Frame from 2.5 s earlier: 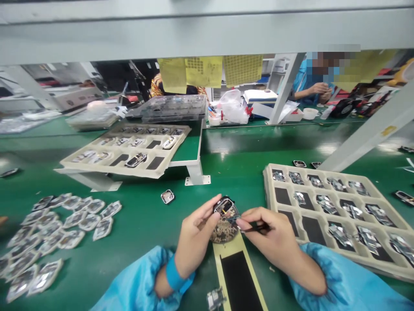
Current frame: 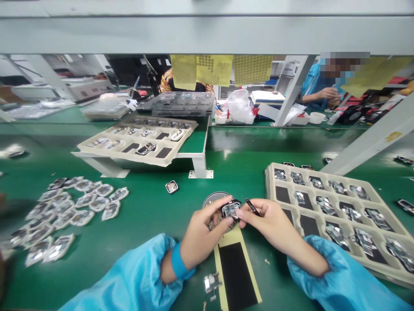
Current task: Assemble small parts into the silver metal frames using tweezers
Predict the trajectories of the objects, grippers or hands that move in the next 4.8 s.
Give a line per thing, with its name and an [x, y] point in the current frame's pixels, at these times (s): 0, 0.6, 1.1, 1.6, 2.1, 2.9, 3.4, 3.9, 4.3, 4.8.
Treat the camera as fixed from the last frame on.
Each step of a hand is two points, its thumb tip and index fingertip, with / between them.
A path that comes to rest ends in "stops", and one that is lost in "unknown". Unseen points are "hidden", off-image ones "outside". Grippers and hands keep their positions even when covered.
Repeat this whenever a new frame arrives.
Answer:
black tweezers: [252, 208] [253, 204] [247, 212] [249, 205] [242, 205] [233, 203] [233, 205] [241, 204] [238, 205] [239, 200]
small circuit board: [232, 210] [231, 210] [230, 214] [229, 211] [221, 209] hidden hidden hidden [224, 208] hidden
left hand: [231, 217]/[231, 198] [233, 217]/[234, 200] [234, 218]/[233, 206] [231, 212]/[232, 205] [225, 211]/[226, 204] unknown
right hand: [236, 211]/[240, 221] [237, 211]/[238, 203] [234, 217]/[234, 212] [232, 212]/[234, 210] [227, 212]/[226, 206] [221, 219]/[224, 211] [221, 224]/[223, 215] [230, 211]/[228, 211] [228, 209]/[229, 207] [228, 206]/[230, 208]

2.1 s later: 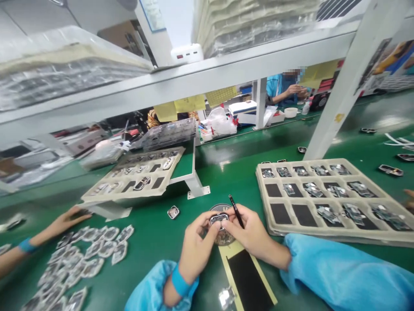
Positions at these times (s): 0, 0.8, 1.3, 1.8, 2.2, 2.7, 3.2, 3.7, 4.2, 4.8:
black tweezers: [236, 212] [231, 212] [230, 214] [237, 211] [234, 212] [233, 208] [235, 208] [237, 205] [235, 218] [235, 226]
silver metal frame: [219, 219] [226, 215] [227, 218] [227, 215] [221, 218] [225, 218] [225, 220] [225, 218] [220, 229] [219, 229]
small circuit board: [219, 220] hidden hidden hidden [222, 219] hidden hidden hidden [222, 229] hidden
right hand: [224, 222]/[223, 217] [221, 230]/[224, 222] [222, 234]/[223, 226] [228, 220]/[226, 221] [225, 219]/[227, 216] [223, 216]/[228, 217] [223, 217]/[229, 218] [224, 215]/[233, 215] [229, 225]/[225, 216] [229, 229]/[226, 226]

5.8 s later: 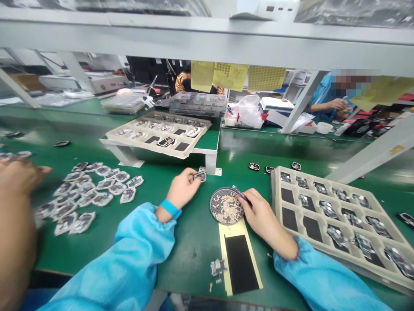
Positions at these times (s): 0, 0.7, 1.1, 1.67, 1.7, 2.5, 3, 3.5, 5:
black tweezers: [243, 196] [253, 204] [258, 205] [244, 215] [244, 215] [247, 222] [240, 231] [240, 232] [249, 213]
silver metal frame: [200, 175] [164, 159] stops
silver metal frame: [254, 167] [254, 167] [251, 163] [220, 208] [219, 211] [213, 236] [212, 235] [212, 235] [224, 201]
small circuit board: [218, 267] [218, 267] [218, 267] [218, 267] [218, 267] [218, 267] [218, 267] [218, 267] [235, 212]
left hand: [200, 179]/[198, 178] [239, 177]/[237, 178] [251, 169]/[252, 163] [225, 206]/[229, 203] [225, 210]/[229, 205] [215, 236]/[223, 233] [213, 235]/[223, 232] [209, 237]/[223, 234] [224, 191]/[229, 193]
right hand: [241, 199]/[238, 202] [247, 208]/[264, 223] [250, 205]/[250, 214] [235, 222]/[234, 221] [234, 223]/[234, 221] [233, 229]/[230, 227] [231, 236]/[223, 231] [228, 241]/[223, 232] [237, 213]/[239, 213]

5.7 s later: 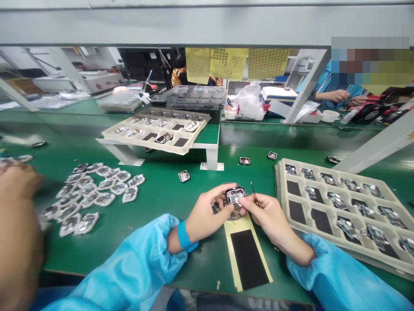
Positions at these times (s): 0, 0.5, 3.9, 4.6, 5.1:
black tweezers: [254, 194] [254, 195] [243, 199] [251, 201] [253, 202]
silver metal frame: [235, 195] [235, 197] [225, 199] [190, 154] hidden
left hand: [234, 206]/[237, 186] [235, 204]/[238, 187] [225, 202]/[231, 195] [194, 151]/[194, 148] unknown
right hand: [241, 197]/[242, 210] [240, 199]/[242, 210] [242, 204]/[238, 202] [248, 200]/[249, 209] [244, 210]/[243, 208]

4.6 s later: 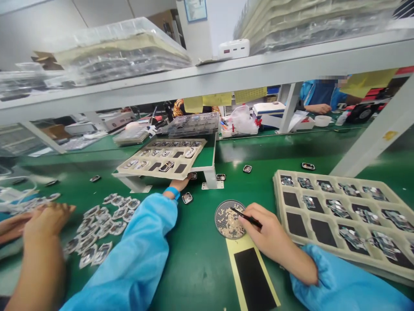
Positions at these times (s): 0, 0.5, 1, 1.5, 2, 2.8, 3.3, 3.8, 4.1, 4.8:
black tweezers: [246, 218] [249, 219] [245, 233] [246, 232] [258, 219] [260, 226] [263, 225] [260, 225] stops
silver metal frame: [221, 177] [221, 177] [200, 175] [230, 217] [227, 220] [232, 228] [232, 226] [232, 227] [231, 224] [231, 224]
right hand: [243, 218]/[246, 226] [242, 228]/[241, 226] [239, 241]/[238, 240] [238, 243]/[239, 241] [247, 228]/[249, 224] [247, 228]/[242, 225] stops

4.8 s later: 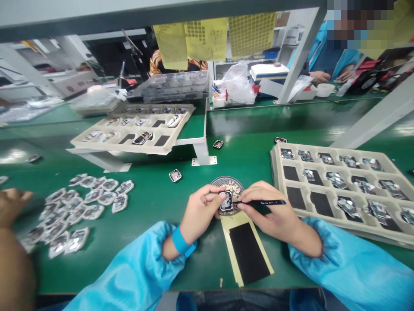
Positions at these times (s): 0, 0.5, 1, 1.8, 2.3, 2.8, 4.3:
black tweezers: [260, 202] [266, 191] [291, 148] [248, 194] [247, 198] [248, 197] [244, 192]
left hand: [230, 194]/[227, 193] [225, 192]/[222, 187] [229, 197]/[224, 191] [217, 187]/[223, 187] [216, 192]/[223, 186] [216, 192]/[223, 187] [230, 202]/[229, 196]
right hand: [243, 207]/[241, 203] [263, 192]/[258, 197] [287, 153]/[288, 151] [234, 201]/[235, 207] [230, 198]/[240, 212] [232, 198]/[241, 211] [229, 199]/[230, 197]

